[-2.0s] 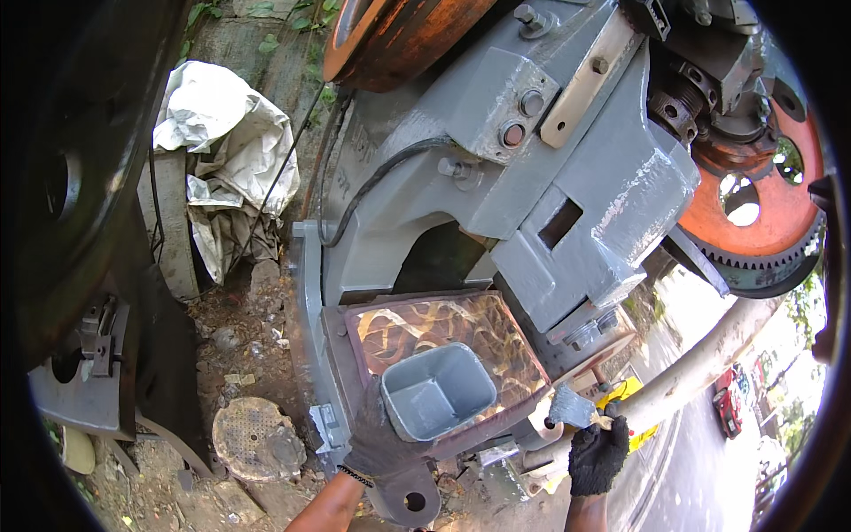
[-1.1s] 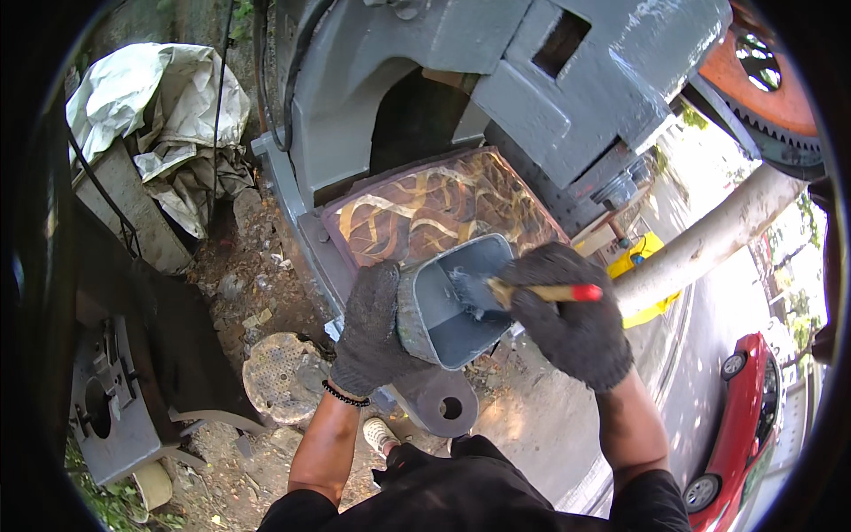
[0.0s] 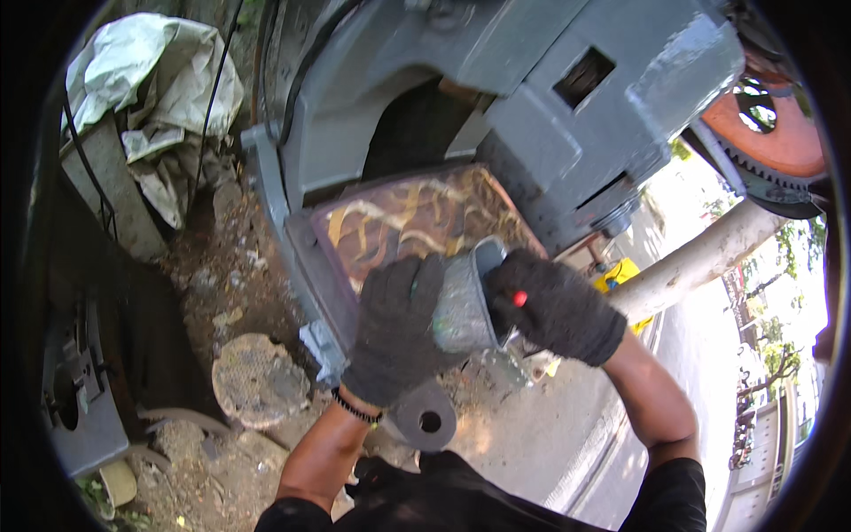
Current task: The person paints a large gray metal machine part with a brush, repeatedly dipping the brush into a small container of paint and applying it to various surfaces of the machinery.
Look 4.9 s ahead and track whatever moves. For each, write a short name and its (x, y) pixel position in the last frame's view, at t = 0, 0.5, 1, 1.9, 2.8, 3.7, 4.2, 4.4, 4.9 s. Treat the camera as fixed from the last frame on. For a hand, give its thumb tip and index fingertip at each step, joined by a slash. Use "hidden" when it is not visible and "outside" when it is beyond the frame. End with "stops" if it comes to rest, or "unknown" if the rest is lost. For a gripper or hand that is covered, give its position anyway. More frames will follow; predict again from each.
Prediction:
gray plastic paint container: (469, 298) (464, 287) (457, 286) (449, 285) (446, 285) (446, 289) (444, 319) stops
red-tipped wooden paintbrush: (515, 297) (663, 241) outside outside (757, 45) (632, 190) (505, 326) (492, 315) (487, 315)
left hand: (464, 349)/(437, 260) (455, 342)/(408, 256) (451, 341)/(399, 256) (441, 345)/(382, 257) (445, 347)/(380, 262) (441, 352)/(381, 260) (425, 369)/(398, 275) (417, 373)/(391, 278) (421, 370)/(391, 277)
right hand: (506, 314)/(498, 287) (650, 262)/(651, 211) (643, 27)/outside (575, 8)/(586, 3) unknown

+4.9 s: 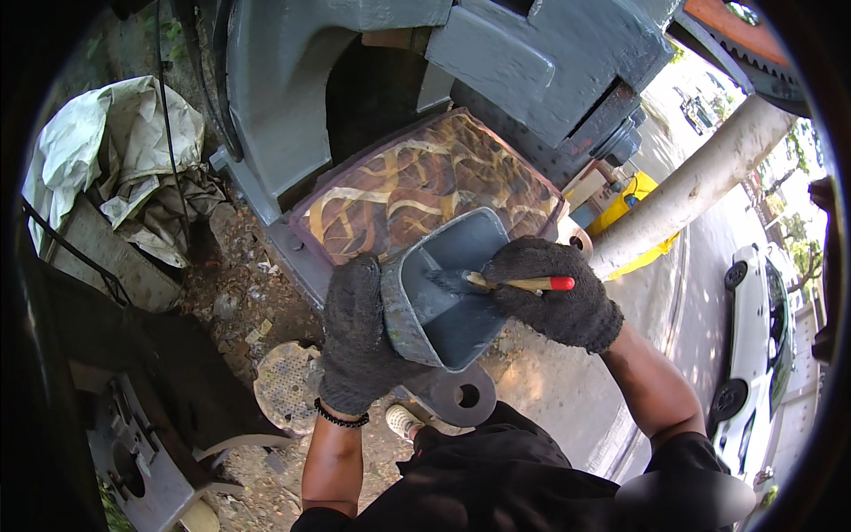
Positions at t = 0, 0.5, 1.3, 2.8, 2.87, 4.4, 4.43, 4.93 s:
gray plastic paint container: (444, 291) (448, 290) (451, 276) (447, 275) (447, 275) (442, 275) (441, 269) (443, 266)
red-tipped wooden paintbrush: (495, 282) (490, 291) (597, 250) (617, 16) (601, 12) (561, 7) (555, 5) (549, 20)
left hand: (440, 352)/(376, 268) (442, 351)/(381, 264) (442, 336)/(376, 251) (441, 341)/(370, 252) (440, 341)/(368, 253) (439, 336)/(375, 256) (438, 333)/(374, 255) (441, 341)/(366, 244)
right hand: (500, 301)/(494, 272) (500, 316)/(487, 289) (639, 263)/(629, 238) (647, 90)/(617, 19) (633, 97)/(602, 29) (585, 87)/(563, 32) (582, 91)/(562, 36) (571, 83)/(570, 37)

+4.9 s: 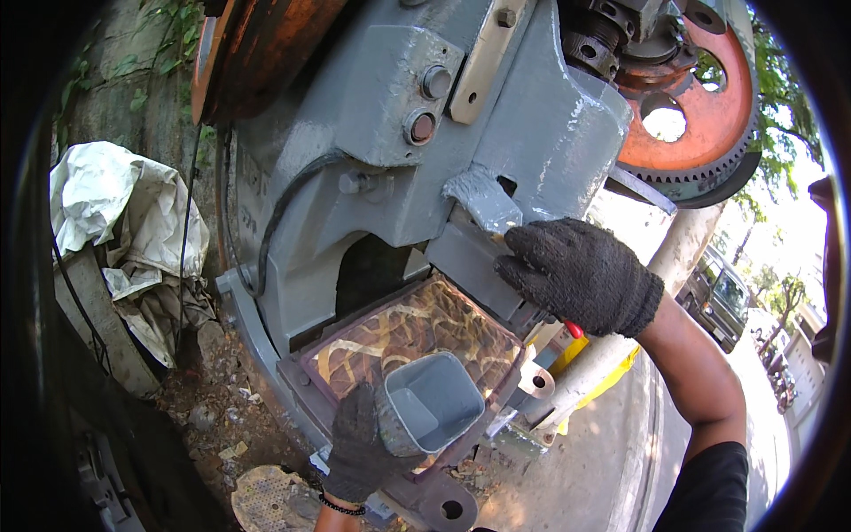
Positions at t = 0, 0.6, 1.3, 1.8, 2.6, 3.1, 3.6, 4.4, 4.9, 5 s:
gray plastic paint container: (429, 404) (428, 403) (405, 400) (369, 412) (366, 403) (373, 400) (394, 405) (395, 403) (403, 401) (402, 400)
red-tipped wooden paintbrush: (504, 239) (504, 263) (586, 432) (594, 527) (570, 457) (580, 413) (607, 378) (583, 296) (618, 289) (589, 321)
left hand: (429, 460)/(369, 386) (425, 455)/(366, 390) (413, 449)/(359, 387) (386, 454)/(353, 417) (386, 446)/(338, 408) (407, 439)/(337, 405) (427, 425)/(365, 422) (432, 430)/(362, 425) (442, 427)/(373, 425) (440, 426)/(373, 423)
right hand: (514, 282)/(516, 247) (518, 319)/(510, 281) (587, 451)/(589, 436) (579, 530)/(581, 531) (585, 457)/(583, 459) (591, 412)/(588, 415) (611, 380)/(613, 372) (589, 321)/(586, 299) (603, 283)/(618, 264) (578, 315)/(597, 287)

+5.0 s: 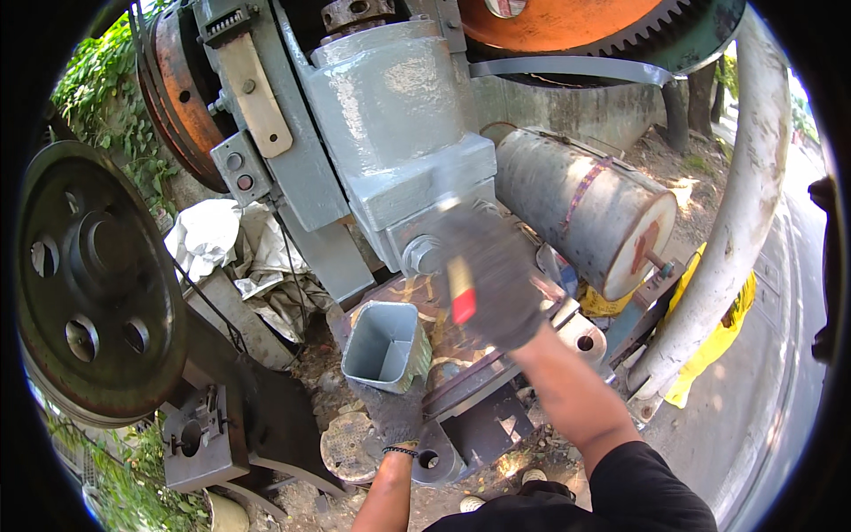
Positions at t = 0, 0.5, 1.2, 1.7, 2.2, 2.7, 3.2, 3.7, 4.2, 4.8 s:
gray plastic paint container: (386, 346) (384, 347) (515, 366) (524, 373) (471, 353) (406, 351) (396, 355) stops
red-tipped wooden paintbrush: (457, 270) (496, 357) (537, 349) (553, 315) (551, 257) (502, 267) (483, 280) (486, 308) (488, 288) (491, 300)
left hand: (421, 374)/(360, 362) (420, 376)/(355, 361) (514, 432)/(438, 391) (520, 434)/(443, 401) (475, 404)/(399, 378) (423, 399)/(358, 366) (416, 404)/(370, 367) (413, 400)/(379, 368) (415, 405)/(370, 367) (417, 404)/(363, 363)
right hand: (450, 263)/(446, 229) (500, 380)/(499, 362) (543, 353)/(530, 338) (562, 308)/(552, 301) (565, 282)/(565, 267) (492, 307)/(503, 291) (478, 312)/(483, 295) (476, 325)/(474, 308) (480, 322)/(477, 302) (485, 304)/(485, 293)

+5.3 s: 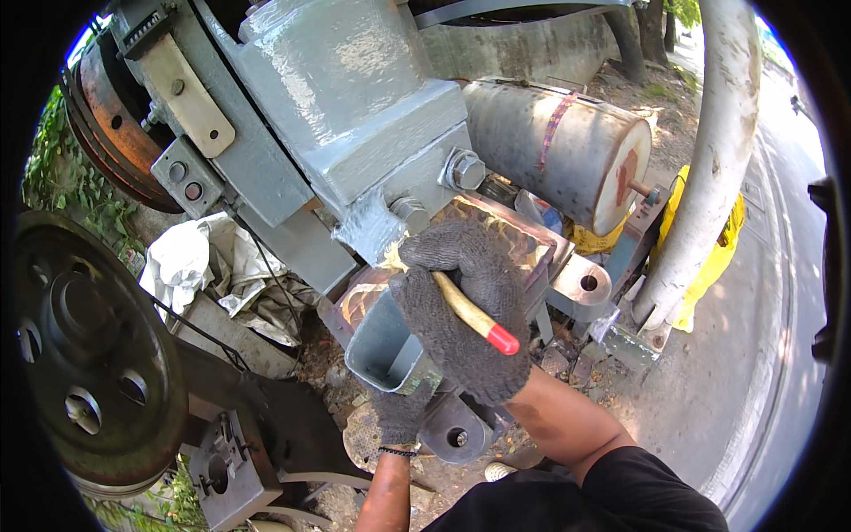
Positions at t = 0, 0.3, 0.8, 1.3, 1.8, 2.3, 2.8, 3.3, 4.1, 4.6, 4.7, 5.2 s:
red-tipped wooden paintbrush: (418, 267) (497, 180) (414, 267) (545, 151) (507, 183) (555, 135) (509, 127) (532, 156) (531, 115) (539, 115) (555, 122) (544, 163)
left hand: (433, 383)/(377, 356) (430, 380)/(382, 354) (435, 381)/(375, 352) (424, 385)/(385, 363) (416, 397)/(373, 383) (422, 418)/(362, 422) (417, 456)/(370, 464) (416, 459)/(373, 465) (422, 463)/(388, 464) (427, 461)/(387, 468) (430, 462)/(388, 468) (438, 456)/(396, 461)
right hand: (420, 265)/(423, 245) (504, 160)/(496, 167) (410, 273)/(413, 253) (539, 148)/(540, 145) (502, 201)/(504, 175) (562, 145)/(552, 131) (505, 135)/(500, 122) (532, 154)/(530, 144) (521, 110)/(517, 107) (529, 107)/(528, 108) (548, 108)/(546, 110) (548, 170)/(544, 168)

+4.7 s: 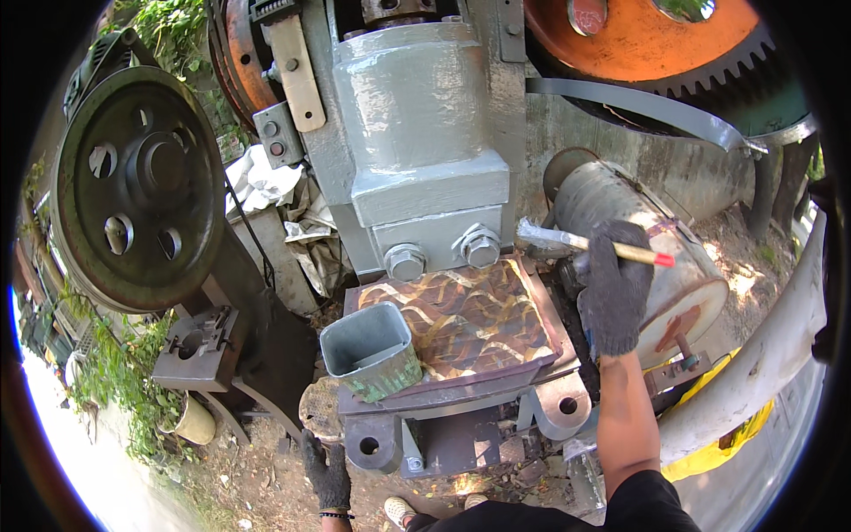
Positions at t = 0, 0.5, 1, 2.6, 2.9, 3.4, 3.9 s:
red-tipped wooden paintbrush: (592, 245) (543, 280) (467, 322) (471, 328) (459, 342) (463, 324) (469, 297)
left hand: (338, 447)/(307, 428) (347, 448)/(316, 427) (326, 445)/(301, 424) (307, 410)/(300, 386) (313, 409)/(305, 385) (320, 414)/(315, 390) (309, 411)/(304, 386)
right hand: (591, 228)/(591, 229) (541, 288)/(542, 284) (460, 338)/(461, 325) (456, 331)/(463, 317) (458, 339)/(459, 329) (479, 325)/(473, 317) (480, 305)/(475, 300)

